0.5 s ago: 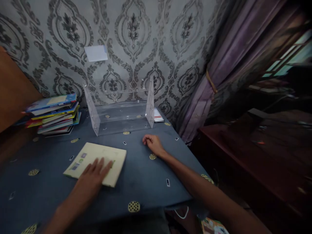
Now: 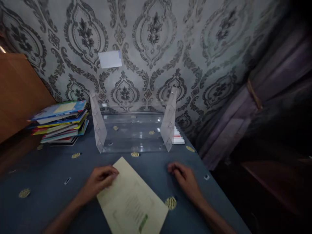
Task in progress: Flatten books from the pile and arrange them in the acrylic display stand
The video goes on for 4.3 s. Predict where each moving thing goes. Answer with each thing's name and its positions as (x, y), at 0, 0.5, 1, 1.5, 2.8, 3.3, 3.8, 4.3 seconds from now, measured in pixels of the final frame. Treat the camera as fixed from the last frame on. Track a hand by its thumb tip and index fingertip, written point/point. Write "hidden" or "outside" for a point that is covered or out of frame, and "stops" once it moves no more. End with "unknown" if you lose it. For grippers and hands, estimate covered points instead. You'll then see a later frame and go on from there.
cream and green paperback book: (131, 200) (128, 203) (128, 203) (128, 203) (138, 210) (137, 211) (134, 194) (134, 193)
left hand: (116, 177)/(119, 177) (98, 152)/(94, 146) (99, 151)/(100, 149) unknown
right hand: (173, 168)/(168, 169) (173, 163)/(170, 153) (167, 162)/(167, 146) (165, 164)/(164, 149) (113, 195)/(107, 185) (141, 180)/(137, 167) (145, 167)/(137, 160) (148, 161)/(141, 155)

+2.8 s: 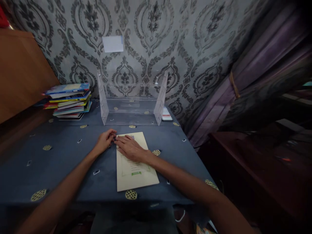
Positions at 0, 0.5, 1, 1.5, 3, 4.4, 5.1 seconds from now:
cream and green paperback book: (135, 159) (134, 160) (132, 152) (132, 150) (127, 148) (133, 141) (135, 144)
left hand: (114, 135)/(117, 133) (118, 138)/(119, 137) (127, 136)/(128, 132) (144, 152)/(150, 149) (135, 137)/(140, 133) (129, 145)/(126, 148) (125, 132)/(124, 138)
right hand: (117, 148)/(113, 144) (138, 141)/(135, 134) (141, 134)/(135, 130) (144, 131)/(138, 127) (135, 129)/(132, 127) (151, 136)/(142, 143) (148, 141)/(148, 142)

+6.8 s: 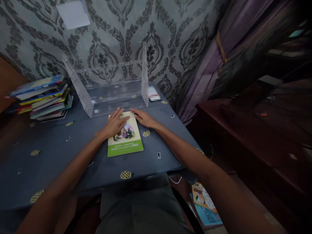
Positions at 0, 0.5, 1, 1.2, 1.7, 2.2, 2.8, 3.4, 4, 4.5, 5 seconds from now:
cream and green paperback book: (124, 133) (125, 131) (124, 132) (124, 132) (120, 133) (111, 139) stops
left hand: (125, 123)/(129, 118) (134, 149)/(143, 147) (135, 154)/(142, 145) (135, 155)/(142, 143) (122, 157)/(132, 144) (128, 132)/(127, 127) (132, 128)/(131, 125) (133, 128)/(130, 127) stops
right hand: (135, 116)/(128, 109) (134, 116)/(128, 109) (131, 120)/(126, 115) (132, 120)/(128, 114) (134, 117)/(130, 112) (136, 116)/(130, 114) (137, 118)/(131, 117) (137, 117)/(132, 116) (139, 117)/(133, 116) stops

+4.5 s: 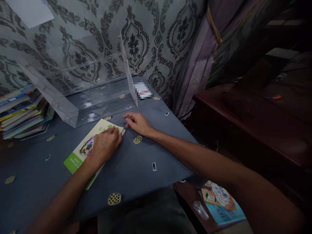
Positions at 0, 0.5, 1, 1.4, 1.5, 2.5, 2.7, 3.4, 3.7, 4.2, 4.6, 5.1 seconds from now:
cream and green paperback book: (94, 150) (95, 150) (95, 149) (95, 150) (94, 150) (91, 150) (93, 150) (96, 146) stops
left hand: (119, 134)/(117, 135) (119, 134)/(117, 134) (120, 135)/(118, 133) (120, 136)/(118, 133) (120, 136)/(118, 132) (112, 132)/(114, 128) (111, 130)/(113, 127) (105, 177)/(110, 149) (112, 168)/(116, 152) (112, 165)/(116, 153) (110, 165)/(116, 153) (109, 164)/(116, 153)
right hand: (126, 120)/(120, 118) (127, 119)/(120, 118) (124, 122)/(118, 121) (123, 126)/(117, 126) (123, 126)/(117, 125) (119, 132)/(112, 131) (119, 129)/(110, 128) (114, 124)/(108, 123) (116, 125)/(108, 123) (114, 138)/(110, 137) (117, 145)/(111, 145) (116, 148)/(110, 149)

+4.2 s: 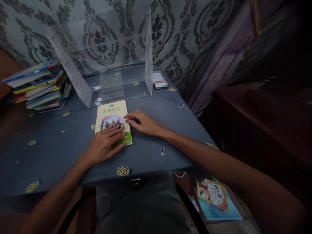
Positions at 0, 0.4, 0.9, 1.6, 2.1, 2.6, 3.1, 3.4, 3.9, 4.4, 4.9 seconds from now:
left hand: (123, 143)/(128, 134) (122, 143)/(128, 134) (121, 142)/(128, 134) (123, 146)/(127, 134) (121, 140)/(127, 133) (120, 139)/(125, 133) (117, 137)/(123, 133) (111, 128)/(112, 122) (108, 126)/(108, 119) stops
right hand: (128, 121)/(123, 120) (130, 126)/(124, 126) (130, 129)/(123, 129) (127, 137)/(124, 139) (123, 119)/(120, 114) (121, 119)/(121, 110) (121, 124)/(121, 114) (121, 125)/(121, 114) stops

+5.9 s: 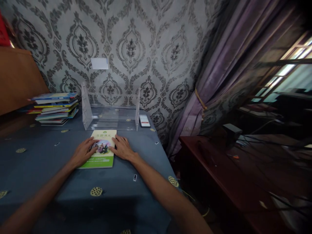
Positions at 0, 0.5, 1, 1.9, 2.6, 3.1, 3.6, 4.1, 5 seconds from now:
cream and green paperback book: (101, 147) (101, 147) (101, 147) (102, 146) (102, 147) (101, 149) (106, 126) (110, 126) (128, 69)
left hand: (97, 146)/(99, 141) (97, 146)/(99, 141) (97, 146)/(99, 141) (97, 146)/(101, 141) (98, 141)/(97, 134) (96, 136)/(99, 136) (89, 110)/(95, 117) (102, 123)/(106, 124) (118, 71)/(117, 68)
right hand: (109, 148)/(111, 141) (109, 142)/(111, 134) (104, 169)/(104, 150) (109, 157)/(106, 148) (109, 146)/(114, 136) (108, 147)/(113, 136) (115, 123)/(114, 122) (120, 122)/(118, 123) (138, 71)/(138, 66)

